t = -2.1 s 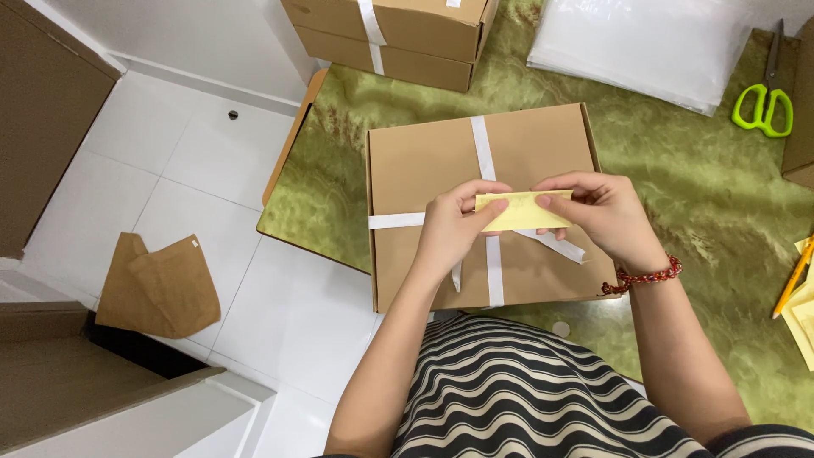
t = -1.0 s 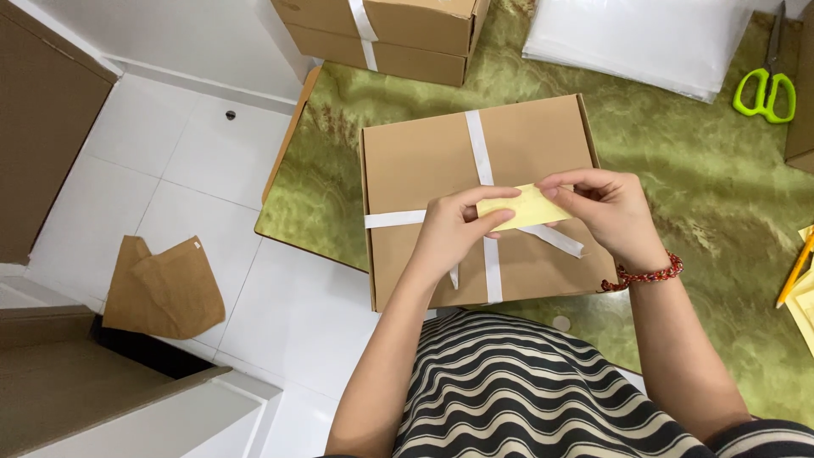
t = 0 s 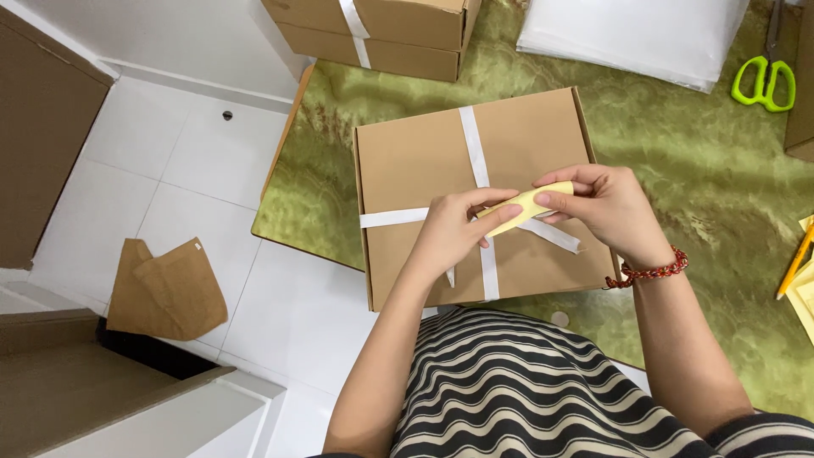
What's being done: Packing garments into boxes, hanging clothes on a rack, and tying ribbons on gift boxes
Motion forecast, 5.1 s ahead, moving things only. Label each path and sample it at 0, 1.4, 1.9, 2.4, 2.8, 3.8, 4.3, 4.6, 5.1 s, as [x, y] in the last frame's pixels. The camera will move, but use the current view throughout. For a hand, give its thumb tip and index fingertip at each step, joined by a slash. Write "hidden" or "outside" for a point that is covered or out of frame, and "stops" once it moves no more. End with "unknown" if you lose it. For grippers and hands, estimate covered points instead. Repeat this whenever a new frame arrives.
folded yellow paper slip: [525, 207] [516, 230] [516, 241] [595, 254] [710, 292] outside hidden hidden hidden
left hand: [517, 212]/[517, 194] [501, 225]/[505, 225] [500, 236]/[501, 239] [566, 238]/[569, 242] [689, 265]/[669, 267] [641, 262]/[641, 259] [470, 236]/[465, 237] [455, 238]/[439, 221] [388, 214]/[386, 216]
right hand: [541, 201]/[540, 183] [517, 236]/[512, 231] [515, 232]/[508, 234] [624, 248]/[614, 255] [749, 300]/[745, 306] outside [562, 224]/[566, 218] [499, 218]/[506, 206] [502, 206]/[506, 204]

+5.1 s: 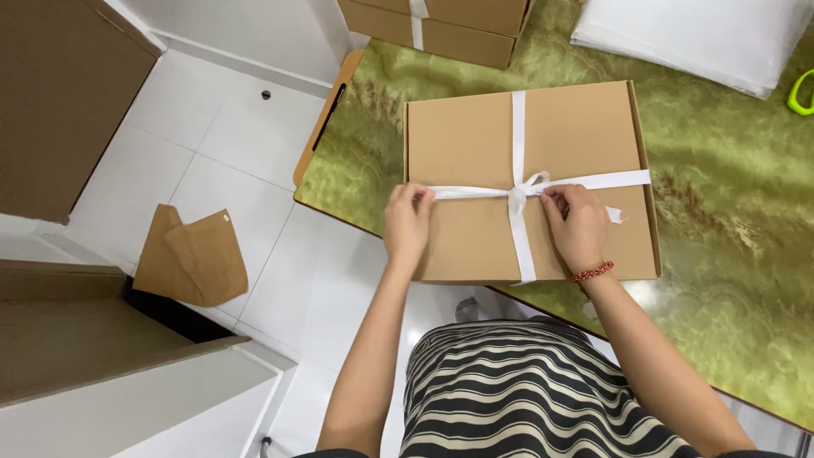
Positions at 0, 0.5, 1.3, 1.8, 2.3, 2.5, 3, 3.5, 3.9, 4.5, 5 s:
long white ribbon: [518, 193] [517, 185] [532, 191] [549, 187] [542, 186] [538, 188] [546, 177] [507, 186] [518, 188] stops
flat brown cardboard box: [525, 183] [525, 183] [525, 183] [525, 183] [525, 183] [525, 183] [525, 183] [525, 183] [531, 185] [557, 169] [603, 169]
left hand: [431, 193]/[428, 195] [388, 185]/[379, 173] [469, 218]/[486, 213] [478, 218]/[494, 214] [485, 193]/[494, 184] [517, 159]/[526, 145] [540, 114]/[509, 101] [298, 106]/[296, 100] [404, 180]/[396, 183] [446, 195]/[426, 196] [527, 233]/[494, 237]
right hand: [544, 197]/[548, 196] [638, 168]/[643, 168] [597, 197]/[600, 179] [765, 202]/[787, 181] [544, 200]/[550, 185] [534, 211]/[548, 190] [539, 209]/[556, 179] [540, 204]/[544, 187] [565, 201]/[569, 184] [617, 213]/[620, 200] [637, 230]/[665, 248]

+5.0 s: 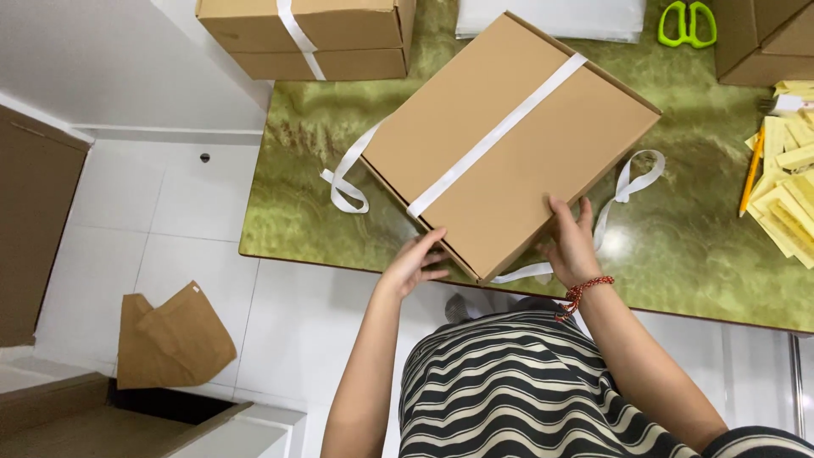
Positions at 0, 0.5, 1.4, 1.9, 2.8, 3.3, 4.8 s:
long white ribbon: [499, 134] [482, 142] [372, 221] [372, 203] [403, 218] [508, 311] [511, 344]
flat brown cardboard box: [506, 144] [498, 159] [497, 205] [564, 153] [498, 145] stops
left hand: [451, 222]/[432, 234] [442, 184]/[442, 181] [332, 150]/[331, 148] [278, 192]/[269, 179] [418, 254]/[415, 233] [439, 324]/[434, 303] [509, 422]/[509, 363]
right hand: [549, 191]/[584, 198] [560, 188]/[595, 175] [593, 197]/[570, 177] [657, 173]/[652, 152] [559, 211]/[566, 216] [614, 266]/[634, 246] [559, 429]/[529, 418]

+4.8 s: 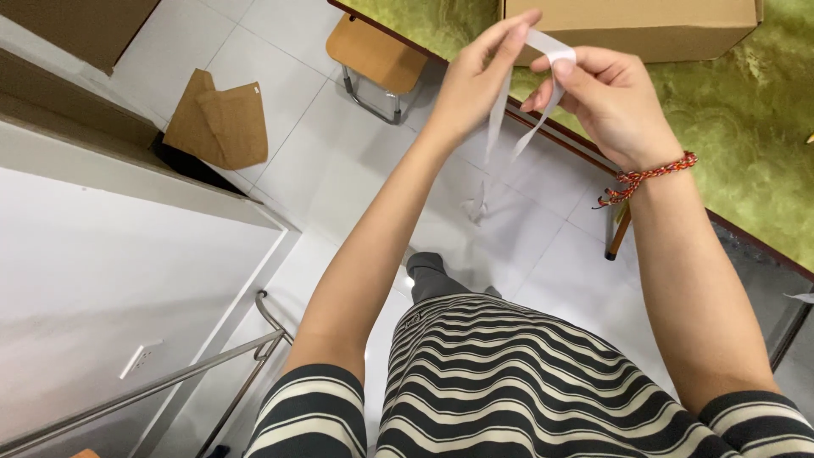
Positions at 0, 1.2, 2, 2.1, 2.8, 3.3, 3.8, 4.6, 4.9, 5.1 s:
long white ribbon: [541, 53] [583, 85] [516, 54] [515, 54] [537, 61] [482, 135] [463, 110] [548, 67] [557, 96] [519, 130]
left hand: [521, 30]/[540, 14] outside outside outside [563, 85]/[570, 116] [492, 56]/[519, 62] [387, 55]/[414, 49] [505, 117]/[560, 159] [539, 161]/[559, 180] [526, 145]/[556, 150]
right hand: [556, 65]/[533, 67] outside/[616, 15] [509, 47]/[485, 60] [511, 27]/[487, 43] outside [508, 143]/[461, 176] [512, 126]/[500, 135] outside [582, 30]/[576, 1] [552, 90]/[536, 99]

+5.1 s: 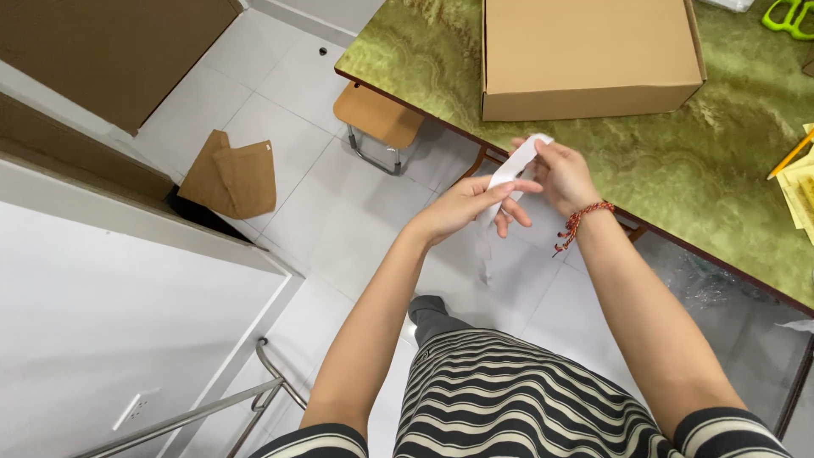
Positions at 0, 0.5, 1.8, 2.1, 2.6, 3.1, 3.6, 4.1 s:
long white ribbon: [507, 174] [480, 154] [516, 129] [524, 136] [682, 114] outside outside outside
left hand: [512, 184]/[539, 189] [505, 87]/[538, 85] [528, 24]/[565, 13] [528, 16]/[560, 7] [768, 53]/[790, 91] outside outside outside
right hand: [534, 141]/[521, 148] [495, 181]/[457, 196] [506, 170]/[499, 193] [522, 214]/[516, 225] outside/[716, 40] [812, 133]/[778, 153] outside outside

